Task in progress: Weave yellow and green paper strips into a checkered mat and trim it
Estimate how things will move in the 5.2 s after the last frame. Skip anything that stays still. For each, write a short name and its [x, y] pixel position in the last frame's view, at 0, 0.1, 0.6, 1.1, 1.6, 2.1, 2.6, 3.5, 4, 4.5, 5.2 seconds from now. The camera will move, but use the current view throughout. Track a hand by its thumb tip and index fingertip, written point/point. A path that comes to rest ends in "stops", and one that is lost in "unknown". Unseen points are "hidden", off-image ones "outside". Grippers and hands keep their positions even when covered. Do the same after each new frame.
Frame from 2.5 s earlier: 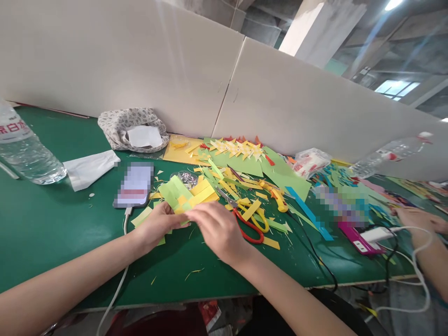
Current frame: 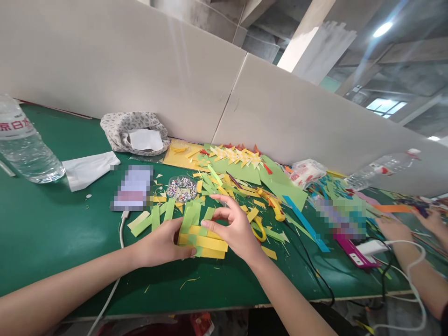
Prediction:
yellow and green woven paper mat: [199, 237] [199, 237] [198, 235] [197, 234] [194, 237] [193, 229] [200, 222] [193, 236] [193, 233] [193, 228] [197, 229]
left hand: [197, 250]/[193, 239] [197, 251]/[191, 240] [198, 246]/[195, 238] [199, 227]/[196, 229] [200, 232]/[198, 232] [198, 222]/[197, 219] [189, 213]/[185, 202] [196, 226]/[198, 225] [195, 223]/[194, 222] [194, 220]/[193, 219] [190, 218]/[192, 199]
right hand: [205, 221]/[211, 197] [203, 221]/[209, 198] [203, 222]/[209, 200] [204, 222]/[209, 202] [201, 224]/[207, 205] [200, 227]/[207, 203] [208, 221]/[214, 201] [202, 225]/[207, 204] [207, 223]/[210, 200] [209, 230]/[209, 204] [201, 229]/[206, 213]

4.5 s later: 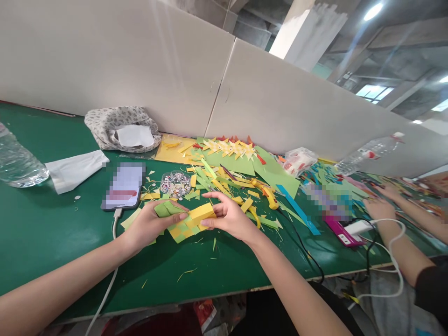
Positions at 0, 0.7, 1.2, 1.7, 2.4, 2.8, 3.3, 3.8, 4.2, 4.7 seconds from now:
yellow and green woven paper mat: [187, 222] [191, 223] [197, 226] [197, 229] [199, 228] [199, 229] [199, 230] [197, 228] [201, 226] [200, 226]
left hand: [187, 214]/[187, 213] [183, 212]/[184, 194] [186, 236]/[198, 236] [185, 238]/[199, 237] [185, 241]/[200, 238] [184, 241]/[198, 239] [183, 238]/[198, 236] stops
right hand: [203, 223]/[203, 198] [196, 223]/[200, 207] [201, 219]/[203, 211] [194, 211]/[195, 206] [199, 214]/[192, 200] [199, 215]/[192, 199] [199, 215]/[191, 202] [208, 229]/[195, 219] [255, 182]/[264, 179] [270, 187]/[281, 188]

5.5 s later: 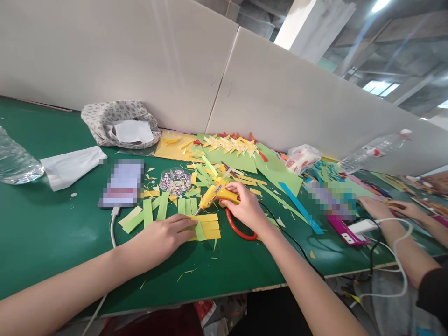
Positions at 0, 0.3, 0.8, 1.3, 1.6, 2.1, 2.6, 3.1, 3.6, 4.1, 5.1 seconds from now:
yellow hot glue gun: [217, 192] [218, 191] [217, 191] [217, 191] [218, 188] [228, 188] stops
left hand: [184, 235]/[196, 236] [183, 235]/[195, 236] [183, 235]/[195, 236] [183, 235]/[194, 237] [182, 234]/[194, 237] [183, 234]/[199, 234] [185, 234]/[199, 235] [183, 235]/[198, 235] [180, 233]/[201, 235] [181, 213]/[182, 212] [180, 221]/[182, 222]
right hand: [223, 201]/[226, 189] [226, 200]/[229, 188] [224, 201]/[227, 190] [224, 200]/[227, 190] [223, 198]/[229, 188] [207, 232]/[196, 230] [200, 228]/[193, 216] [201, 226]/[194, 215] [211, 227]/[200, 218] [207, 236]/[206, 241] [208, 213]/[205, 207]

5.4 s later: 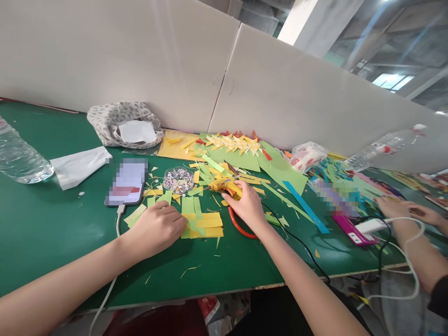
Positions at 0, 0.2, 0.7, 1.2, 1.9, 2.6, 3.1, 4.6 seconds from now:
yellow and green woven paper mat: [197, 223] [196, 222] [196, 222] [197, 222] [197, 223] [188, 220] [187, 220] [185, 227]
yellow hot glue gun: [227, 187] [226, 186] [209, 191] [210, 190] [208, 193] [223, 187] stops
left hand: [184, 220]/[183, 226] [183, 223]/[182, 228] [180, 224]/[179, 229] [181, 224]/[181, 226] [181, 224]/[181, 227] [179, 216]/[177, 211] [180, 213]/[180, 215] [188, 208]/[187, 206]
right hand: [226, 193]/[235, 182] [228, 193]/[235, 181] [218, 199]/[217, 188] [220, 198]/[218, 188] [217, 200]/[215, 189] [198, 219]/[194, 217] [192, 225]/[188, 227] [202, 206]/[197, 206]

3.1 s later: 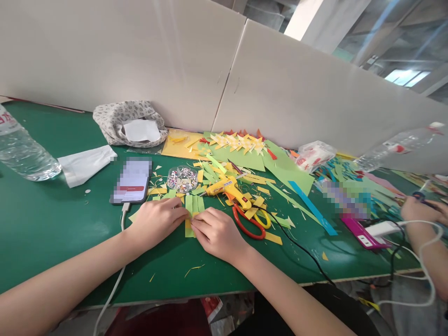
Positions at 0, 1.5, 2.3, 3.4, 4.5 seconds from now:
left hand: [184, 212]/[184, 214] [192, 207]/[191, 206] [194, 212]/[189, 196] [195, 212]/[194, 197] [190, 219]/[189, 219]
right hand: [195, 225]/[192, 227] [206, 206]/[201, 206] [199, 219]/[202, 213] [199, 224]/[209, 206] [209, 214]/[208, 202]

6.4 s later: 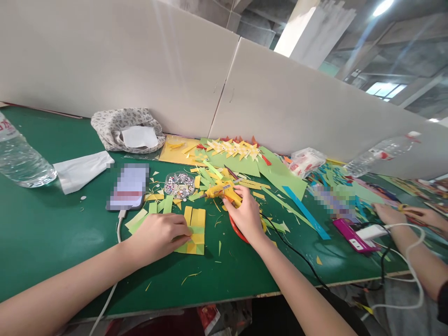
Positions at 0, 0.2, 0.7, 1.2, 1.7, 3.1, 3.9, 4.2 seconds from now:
yellow hot glue gun: [224, 190] [221, 192] [216, 200] [215, 200] [215, 200] [232, 191] stops
right hand: [227, 199]/[233, 188] [227, 201]/[233, 188] [224, 208]/[226, 197] [225, 207]/[226, 198] [225, 208]/[227, 199] [206, 237]/[194, 238] [234, 206]/[233, 209] [211, 206]/[209, 202]

